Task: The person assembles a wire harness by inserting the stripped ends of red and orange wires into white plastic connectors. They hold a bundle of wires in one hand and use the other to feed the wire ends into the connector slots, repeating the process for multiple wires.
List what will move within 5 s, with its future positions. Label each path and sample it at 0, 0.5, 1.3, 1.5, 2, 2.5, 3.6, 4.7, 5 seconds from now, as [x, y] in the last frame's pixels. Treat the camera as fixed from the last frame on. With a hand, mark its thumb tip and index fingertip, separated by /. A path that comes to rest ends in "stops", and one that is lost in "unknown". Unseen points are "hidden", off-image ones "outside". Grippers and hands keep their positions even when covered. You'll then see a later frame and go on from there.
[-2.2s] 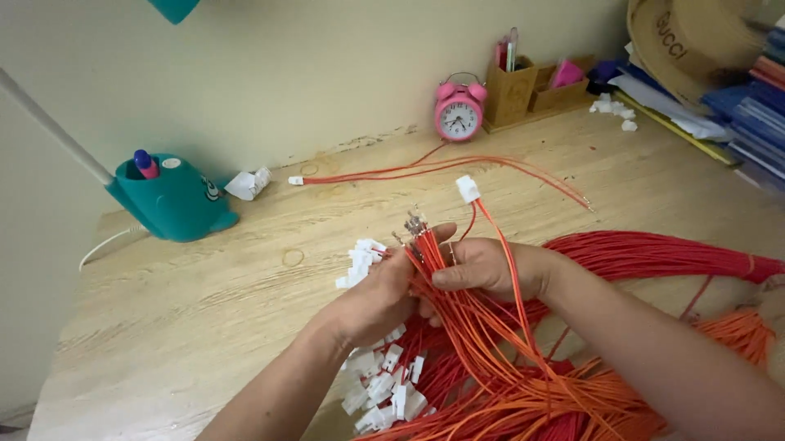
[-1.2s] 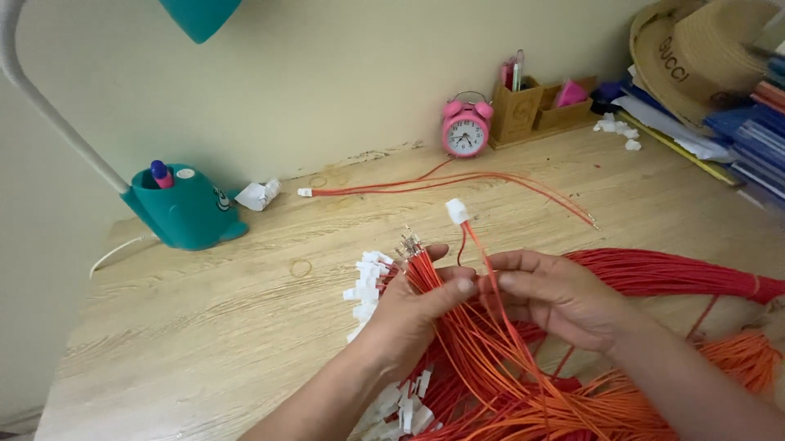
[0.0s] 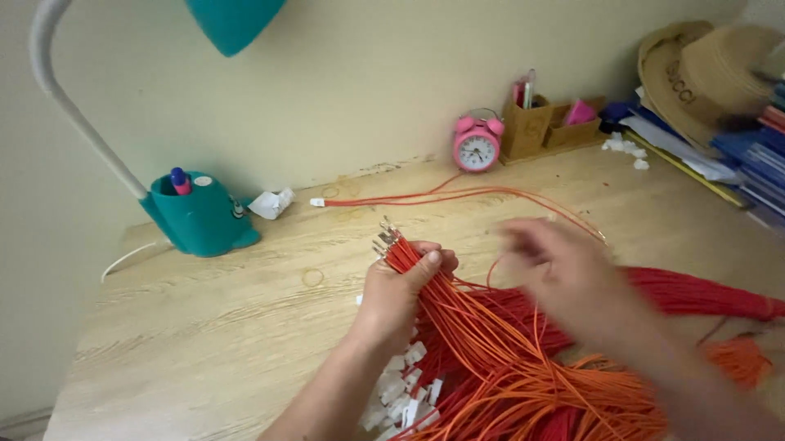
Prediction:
bundle of orange wires: [456, 312] [431, 314] [421, 332] [431, 325] [454, 350] [521, 338] [515, 336] [510, 338] [493, 336]
white connector with red and orange wires: [493, 216] [503, 206] [398, 241] [395, 246] [430, 236] [471, 232] [503, 211] [481, 215] [448, 242]
left hand: [436, 255]/[436, 252] [382, 251]/[389, 245] [362, 239]/[384, 242] [367, 243]/[383, 244] [390, 244]/[412, 256] [417, 239]/[437, 255] [448, 309]/[437, 303] [424, 285]/[434, 287] [425, 273]/[427, 283]
right hand: [507, 261]/[501, 238] [437, 276]/[436, 284] [404, 281]/[404, 283] [409, 279]/[403, 276] [410, 325]/[401, 285] [448, 321]/[456, 326] [448, 270]/[441, 289] [444, 329]/[421, 280] [446, 329]/[426, 264]

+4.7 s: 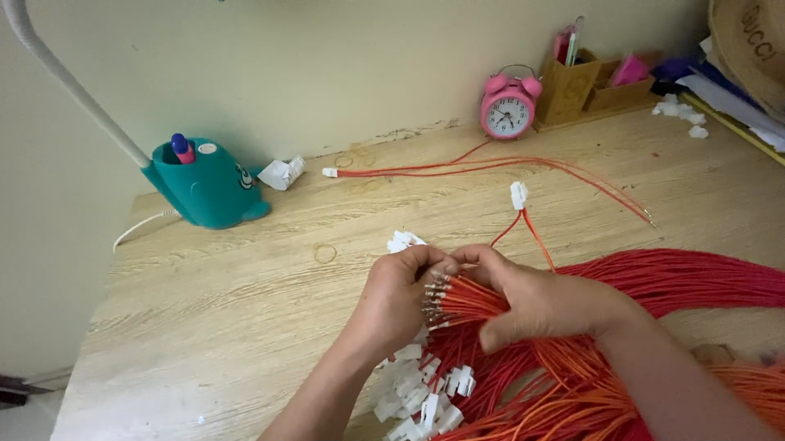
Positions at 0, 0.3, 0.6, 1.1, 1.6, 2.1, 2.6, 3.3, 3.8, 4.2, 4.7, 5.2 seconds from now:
bundle of orange wires: [546, 337] [525, 331] [516, 335] [538, 340] [541, 336] [547, 325] [560, 322] [557, 320] [550, 329] [545, 319] [546, 317] [528, 319]
white connector with red and orange wires: [519, 195] [475, 223] [459, 243] [476, 233] [494, 222] [513, 209] [536, 198] [543, 206] [543, 208] [542, 210] [535, 217] [433, 228]
left hand: [447, 272]/[459, 274] [448, 258]/[450, 270] [444, 259]/[445, 276] [454, 256]/[456, 267] [454, 252]/[458, 261] [427, 254]/[429, 239] [477, 351]/[455, 329] [437, 292]/[442, 289] [430, 287]/[445, 262] [413, 233]/[413, 223] [413, 274]/[416, 248] [378, 327]/[377, 296]
right hand: [471, 328]/[443, 266] [471, 321]/[449, 247] [478, 329]/[449, 256] [471, 276]/[471, 306] [460, 266]/[468, 276] [483, 253]/[476, 268] [506, 240]/[475, 227] [498, 240]/[481, 236] [489, 250]/[472, 252] [488, 247]/[480, 257] [490, 237]/[482, 250] [457, 244]/[415, 255]

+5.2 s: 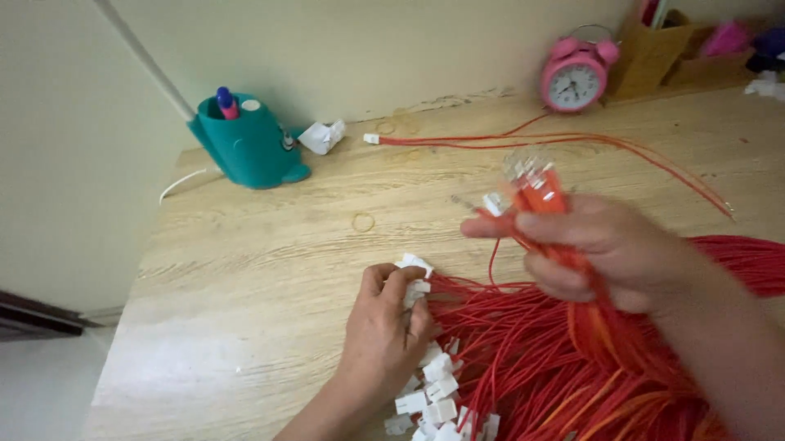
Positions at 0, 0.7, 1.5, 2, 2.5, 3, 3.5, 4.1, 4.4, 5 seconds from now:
bundle of orange wires: [595, 312] [539, 325] [531, 336] [527, 335] [526, 330] [546, 320] stops
white connector with red and orange wires: [493, 203] hidden hidden [468, 219] [470, 222] hidden hidden hidden hidden [493, 213]
white plastic connector: hidden hidden [416, 262] [421, 259] [426, 256] [450, 242] [435, 237] [444, 239] [447, 238] [448, 244]
left hand: [419, 303]/[419, 271] [396, 242]/[400, 239] [459, 354]/[465, 355] [422, 263]/[428, 246] [421, 262]/[429, 251] [442, 239]/[445, 231] [436, 243]/[439, 220] [444, 246]/[444, 223] [445, 243]/[449, 222] [444, 251]/[450, 234]
right hand: [519, 223]/[468, 232] [443, 249]/[442, 269] [459, 260]/[453, 261] [448, 263]/[448, 269] [457, 256]/[455, 259] [471, 241]/[476, 252] [470, 250]/[478, 258] [472, 248]/[481, 259] [472, 246]/[483, 261] [470, 253]/[477, 264]

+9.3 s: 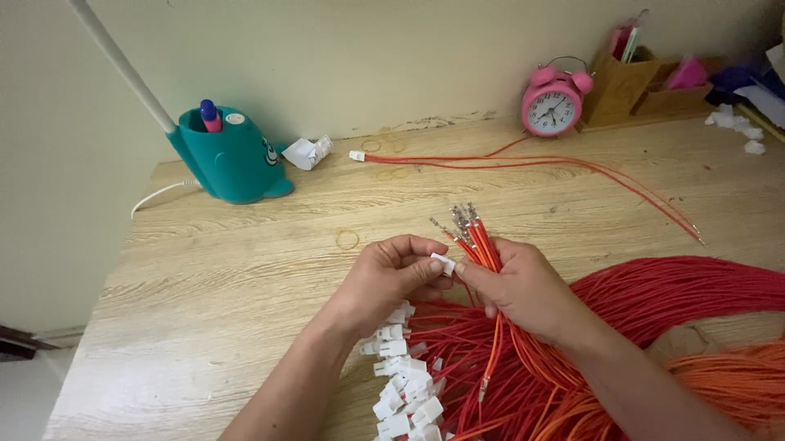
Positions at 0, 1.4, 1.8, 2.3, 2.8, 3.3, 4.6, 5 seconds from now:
bundle of orange wires: [531, 343] [529, 331] [524, 327] [527, 328] [524, 331] [526, 342] [528, 335] [530, 337]
white plastic connector: [444, 263] [460, 242] [478, 239] [482, 232] [483, 244] [468, 287] [468, 249] [464, 247]
left hand: [440, 265]/[443, 253] [435, 273]/[445, 269] [422, 257]/[427, 255] [411, 242]/[425, 242] [421, 254]/[422, 242] [418, 261]/[422, 245] [422, 243]/[425, 241] [428, 248]/[431, 248]
right hand: [461, 267]/[471, 279] [451, 259]/[469, 268] [455, 281]/[473, 266] [462, 270]/[476, 262] [462, 276]/[468, 255] [450, 279]/[446, 257] [456, 265]/[467, 281] [451, 258]/[469, 274]

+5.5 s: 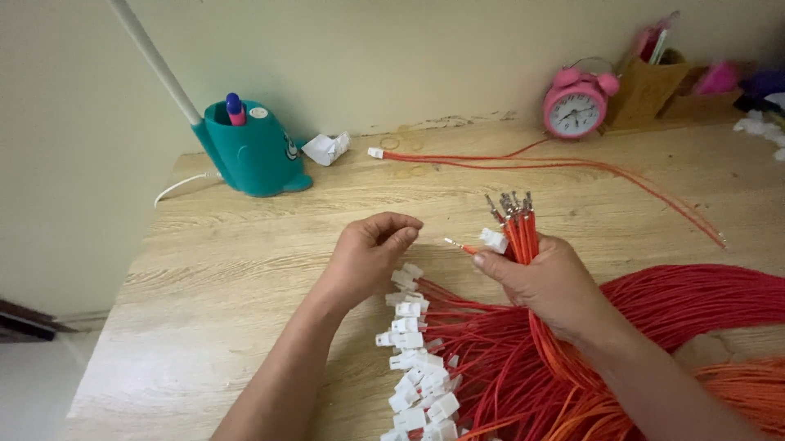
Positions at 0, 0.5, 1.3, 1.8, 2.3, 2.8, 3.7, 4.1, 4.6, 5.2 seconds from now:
white plastic connector: [493, 240] [491, 240] [490, 243] [488, 245] [490, 244] [493, 240] [480, 241] [467, 246] [462, 250] hidden
white plastic connector: [412, 271] [412, 275] [423, 255] [435, 247] [447, 250] [463, 253] hidden hidden hidden hidden
left hand: [418, 234]/[423, 227] [412, 267]/[417, 263] [416, 259]/[427, 248] [429, 251]/[442, 235] [440, 249]/[449, 240] [457, 254]/[466, 244] [479, 250]/[473, 230] [463, 248]/[463, 240] [456, 258]/[455, 251] [444, 245]/[456, 245]
right hand: [475, 257]/[498, 271] [479, 262]/[496, 272] [477, 264]/[494, 276] [479, 265]/[488, 272] [478, 266]/[488, 276] [482, 258]/[494, 268] [467, 266]/[477, 262] [489, 262]/[486, 252] [506, 238]/[502, 259] [473, 262]/[471, 262]

